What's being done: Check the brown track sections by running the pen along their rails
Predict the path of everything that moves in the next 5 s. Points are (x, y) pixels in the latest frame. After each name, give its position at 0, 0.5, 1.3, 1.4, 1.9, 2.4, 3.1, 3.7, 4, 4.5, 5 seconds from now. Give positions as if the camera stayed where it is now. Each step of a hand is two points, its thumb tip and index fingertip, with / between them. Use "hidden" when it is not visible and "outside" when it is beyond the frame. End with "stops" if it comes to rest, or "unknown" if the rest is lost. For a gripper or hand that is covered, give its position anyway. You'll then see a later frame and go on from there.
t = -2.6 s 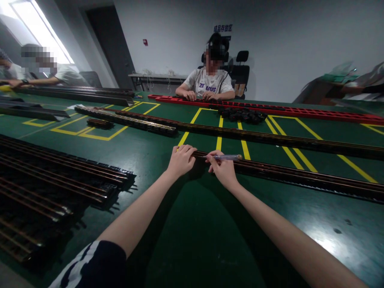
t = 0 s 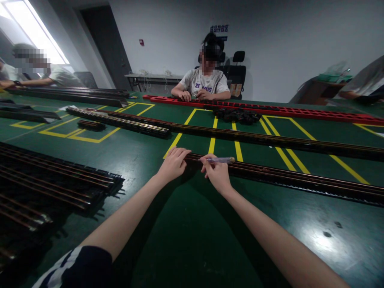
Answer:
long brown track section: (278, 177) (277, 177) (275, 177) (276, 177) (276, 177) (276, 176) (275, 177) (274, 175) (273, 175) (269, 175) (268, 175)

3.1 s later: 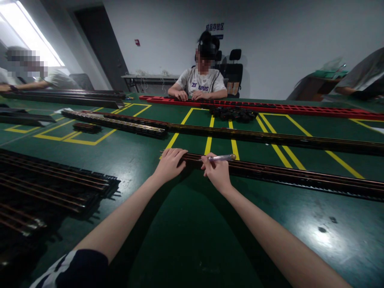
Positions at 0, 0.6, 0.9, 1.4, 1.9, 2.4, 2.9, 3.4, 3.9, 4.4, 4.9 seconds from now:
long brown track section: (270, 174) (269, 172) (268, 172) (264, 172) (263, 172) (263, 172) (263, 172) (259, 171) (256, 171) stops
left hand: (183, 161)/(187, 153) (183, 160)/(187, 153) (180, 159)/(187, 153) (175, 158)/(186, 153) (183, 161)/(187, 153) (184, 161)/(186, 153) (183, 160)/(186, 153) (178, 159)/(187, 153) (175, 158)/(186, 153) (179, 160)/(186, 153) (184, 161)/(188, 152)

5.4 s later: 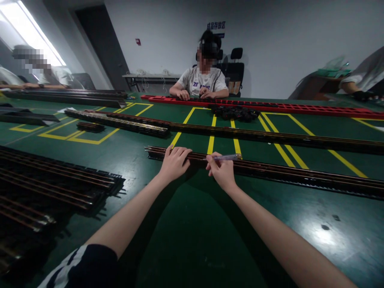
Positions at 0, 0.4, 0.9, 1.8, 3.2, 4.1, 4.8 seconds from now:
translucent purple pen: (224, 158) (226, 158) (227, 158) (232, 161) (232, 159) (235, 160) (238, 157)
long brown track section: (259, 170) (259, 170) (258, 170) (257, 170) (253, 169) stops
left hand: (188, 159)/(192, 152) (184, 158)/(191, 152) (184, 157)/(191, 151) (184, 158)/(191, 152) (179, 158)/(191, 152) (186, 159)/(191, 153) (187, 159)/(191, 153)
right hand: (205, 155)/(206, 164) (206, 156)/(208, 165) (208, 155)/(210, 165) (211, 158)/(212, 165) (213, 158)/(213, 166) (214, 157)/(216, 167) (220, 154)/(220, 168)

